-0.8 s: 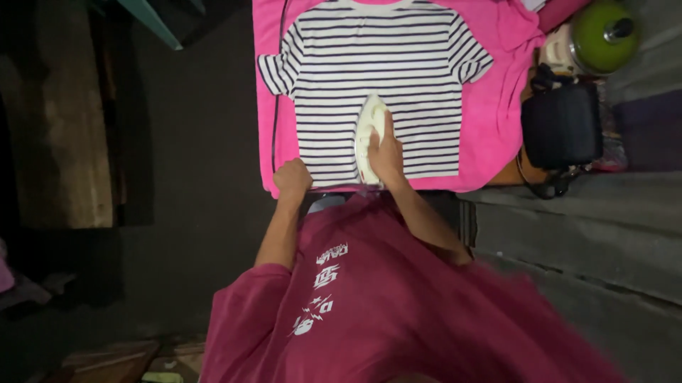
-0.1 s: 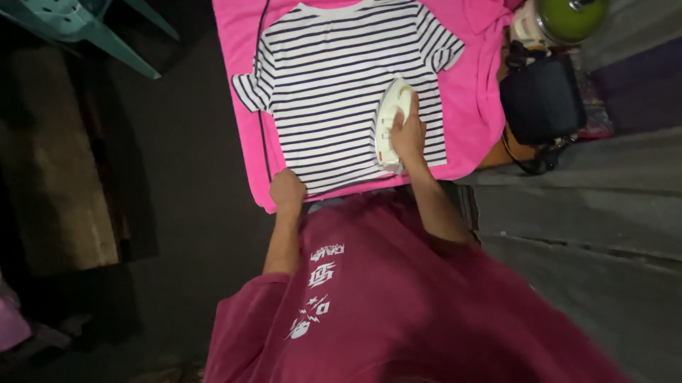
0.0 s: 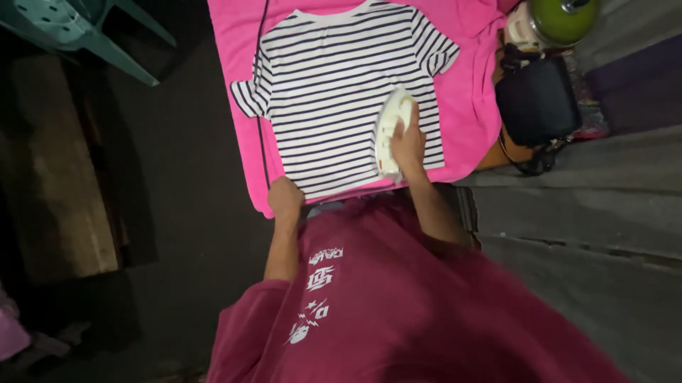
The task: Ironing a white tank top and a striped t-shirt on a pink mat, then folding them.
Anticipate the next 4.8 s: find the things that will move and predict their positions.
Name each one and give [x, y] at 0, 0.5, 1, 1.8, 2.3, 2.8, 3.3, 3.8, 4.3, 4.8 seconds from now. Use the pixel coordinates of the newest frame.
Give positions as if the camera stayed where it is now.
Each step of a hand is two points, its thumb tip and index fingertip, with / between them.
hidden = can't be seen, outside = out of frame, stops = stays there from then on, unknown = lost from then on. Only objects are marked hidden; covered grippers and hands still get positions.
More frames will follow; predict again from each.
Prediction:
white clothes iron: [394, 131] [417, 154] [427, 153] [413, 99] [431, 98] [443, 106] [483, 105] [506, 91] [503, 87] [490, 72]
black and white striped t-shirt: [344, 98] [344, 98] [344, 98] [344, 98] [344, 98] [344, 98] [344, 98] [358, 95] [366, 84] [384, 60]
left hand: [293, 188]/[291, 187] [292, 190]/[279, 185] [330, 187]/[315, 161] [367, 187]/[341, 145] [366, 185]/[342, 141] [368, 182]/[342, 139] [430, 52]/[428, 49] [449, 51]/[454, 42] [450, 49]/[458, 40] [468, 40]/[465, 23]
right hand: [400, 120]/[418, 100] [425, 142]/[448, 130] [438, 143]/[457, 129] [417, 89]/[429, 66] [437, 87]/[452, 66] [448, 99]/[463, 78] [498, 99]/[509, 82] [519, 87]/[529, 72] [515, 82]/[525, 67] [498, 69]/[505, 50]

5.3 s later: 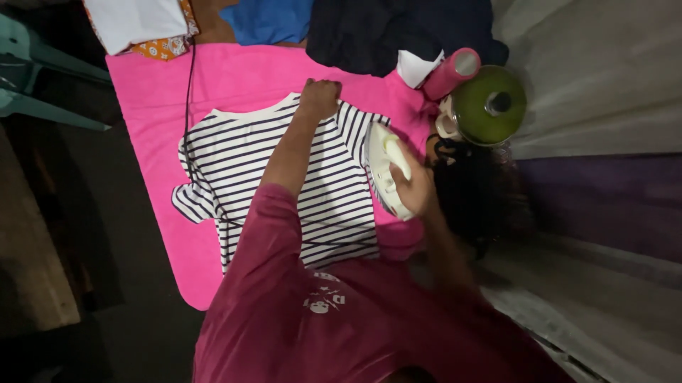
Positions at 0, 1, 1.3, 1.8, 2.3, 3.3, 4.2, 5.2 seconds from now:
white clothes iron: [389, 169] [358, 127] [361, 127] [380, 136] [392, 151] [410, 142] [425, 183] [423, 192]
black and white striped t-shirt: [286, 184] [281, 187] [279, 186] [287, 186] [288, 189] [295, 191] [295, 191] [303, 193]
black iron power cord: [218, 216] [218, 216] [218, 216] [218, 216] [218, 216] [246, 233] [283, 146] [413, 118]
left hand: [336, 102]/[338, 96] [317, 98]/[325, 91] [316, 95]/[323, 89] [318, 98]/[324, 90] [317, 98]/[324, 93] [315, 262]/[302, 248] [310, 118]/[291, 117] [350, 133]/[351, 118]
right hand: [392, 166]/[398, 141] [360, 125]/[359, 97] [363, 125]/[365, 96] [385, 134]/[390, 108] [396, 144]/[407, 119] [415, 158]/[425, 140] [413, 194]/[415, 182] [410, 214]/[415, 212]

